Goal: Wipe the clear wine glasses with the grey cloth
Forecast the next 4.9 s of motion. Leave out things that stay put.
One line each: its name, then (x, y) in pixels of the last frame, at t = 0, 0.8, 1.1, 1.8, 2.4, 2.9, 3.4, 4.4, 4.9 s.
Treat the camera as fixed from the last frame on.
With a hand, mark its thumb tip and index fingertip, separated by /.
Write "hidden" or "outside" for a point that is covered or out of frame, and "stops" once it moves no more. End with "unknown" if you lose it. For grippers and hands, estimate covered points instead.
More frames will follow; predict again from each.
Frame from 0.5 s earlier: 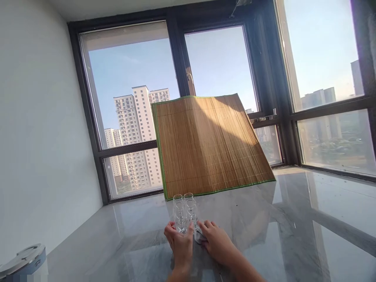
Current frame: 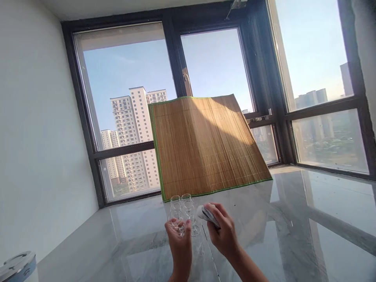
grey cloth: (207, 215) (213, 216) (219, 214) (220, 216) (222, 214) (210, 231) (211, 226) (231, 212) (229, 221)
clear wine glass: (181, 225) (200, 223) (204, 224) (206, 224) (206, 223) (204, 218) (202, 214) (227, 203) (227, 204)
clear wine glass: (177, 215) (177, 215) (177, 215) (177, 215) (177, 215) (177, 215) (177, 215) (176, 217) (188, 219)
left hand: (188, 219)/(178, 220) (202, 233)/(197, 218) (209, 235)/(204, 223) (205, 237)/(205, 233) (211, 233)/(210, 236) unknown
right hand: (211, 221)/(202, 208) (218, 222)/(210, 202) (219, 220)/(217, 203) (222, 220)/(217, 202) (222, 214)/(224, 199) (211, 232)/(205, 212) (210, 230)/(207, 211) (230, 214)/(239, 204) (232, 226)/(236, 210)

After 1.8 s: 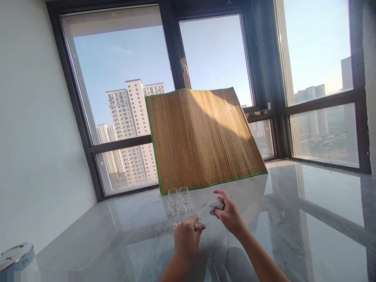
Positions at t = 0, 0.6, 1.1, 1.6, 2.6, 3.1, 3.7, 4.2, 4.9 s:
grey cloth: (216, 207) (219, 205) (206, 221) (208, 217) (227, 204) (225, 212) (215, 212) (208, 213) (223, 206)
clear wine glass: (203, 215) (203, 214) (201, 210) (199, 205) (223, 195) (225, 196) (222, 192) stops
clear wine glass: (175, 212) (175, 212) (175, 212) (175, 212) (174, 209) (186, 210) (199, 211) (201, 211) (207, 214)
right hand: (219, 211)/(214, 194) (219, 205)/(221, 192) (207, 222)/(202, 204) (207, 220)/(204, 203) (227, 206)/(235, 196) (228, 217)/(232, 201) (219, 215)/(219, 195) (209, 217)/(207, 198) (222, 205)/(220, 192)

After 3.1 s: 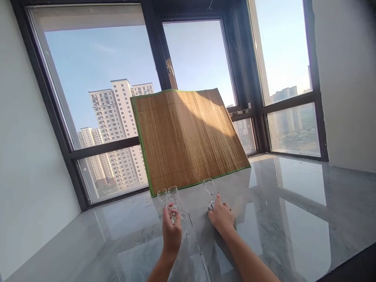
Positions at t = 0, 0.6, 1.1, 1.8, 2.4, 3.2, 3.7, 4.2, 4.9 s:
grey cloth: (213, 207) (203, 208) (195, 209) (209, 201) (197, 216) (217, 203) (215, 205) (216, 199) (193, 219)
clear wine glass: (173, 209) (186, 209) (188, 209) (194, 211) (191, 206) (216, 194) (211, 195) (208, 194) (208, 194)
clear wine glass: (177, 206) (177, 206) (177, 206) (177, 206) (177, 206) (177, 206) (177, 207) (181, 213) (183, 209)
left hand: (177, 211)/(175, 208) (193, 214)/(186, 204) (186, 220)/(185, 206) (196, 220)/(192, 205) (190, 215)/(185, 203) (174, 210)/(168, 205) (184, 214)/(175, 205) (186, 213)/(184, 214) (181, 216)/(182, 213)
right hand: (215, 211)/(219, 196) (206, 210)/(207, 192) (197, 213)/(194, 196) (208, 201)/(206, 188) (196, 219)/(194, 202) (216, 204)/(223, 193) (213, 205)/(217, 193) (214, 198)/(224, 188) (196, 225)/(189, 196)

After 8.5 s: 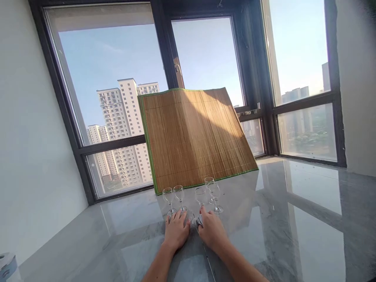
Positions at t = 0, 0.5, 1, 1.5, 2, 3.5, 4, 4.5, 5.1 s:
grey cloth: (197, 222) (198, 218) (198, 219) (195, 227) (195, 217) (199, 212) (196, 214) (203, 213) (204, 209)
clear wine glass: (179, 198) (178, 200) (179, 201) (181, 204) (194, 207) (183, 203) (196, 205) (204, 200) (207, 197)
left hand: (188, 220)/(186, 211) (184, 215)/(184, 214) (185, 215)/(183, 218) (184, 211)/(181, 209) (183, 217)/(188, 215) (189, 212)/(192, 208) (192, 216)/(193, 209) (175, 213)/(175, 214) (179, 216)/(178, 215)
right hand: (203, 225)/(200, 214) (202, 221)/(199, 208) (203, 220)/(200, 209) (198, 235)/(193, 209) (202, 222)/(196, 196) (197, 214)/(200, 200) (195, 223)/(195, 204) (206, 216)/(207, 199) (208, 213)/(208, 199)

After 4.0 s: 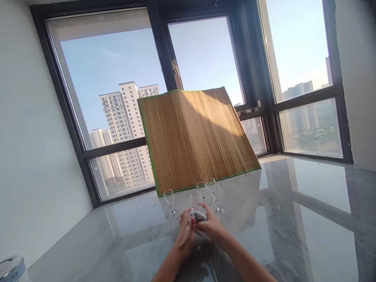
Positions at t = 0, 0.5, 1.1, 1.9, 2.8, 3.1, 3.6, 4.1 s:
grey cloth: (197, 215) (204, 214) (205, 210) (201, 221) (191, 219) (207, 204) (206, 211) (200, 217)
clear wine glass: (170, 202) (171, 202) (171, 203) (172, 204) (188, 219) (198, 212) stops
clear wine glass: (196, 206) (204, 202) (206, 198) stops
left hand: (194, 217)/(195, 210) (177, 215)/(178, 215) (181, 218)/(181, 216) (177, 216)/(179, 221) (186, 222)/(191, 223) (186, 219)/(192, 220) (191, 219)/(194, 219) unknown
right hand: (197, 224)/(196, 205) (208, 217)/(208, 200) (210, 214)/(210, 199) (208, 224)/(204, 212) (201, 223)/(189, 206) (215, 213)/(204, 198) (206, 209)/(207, 193) (200, 222)/(200, 201)

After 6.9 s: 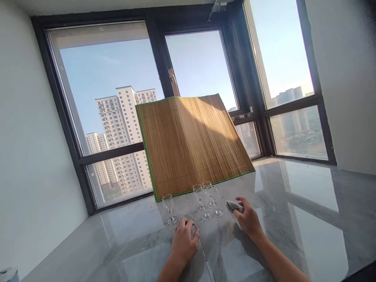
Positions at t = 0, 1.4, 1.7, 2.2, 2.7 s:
grey cloth: (234, 207) (224, 219) (220, 220) (202, 236) (188, 246)
clear wine glass: (214, 200) (217, 200) (215, 201) (187, 213) (171, 227)
clear wine glass: (203, 203) (170, 212) stops
left hand: (196, 231)/(194, 225) (177, 240)/(178, 227) (178, 236)/(178, 226) (175, 236)/(178, 226) (172, 239)/(177, 224)
right hand: (237, 209)/(236, 200) (229, 222)/(220, 212) (224, 222)/(216, 214) (209, 242)/(193, 232) (195, 249)/(183, 243)

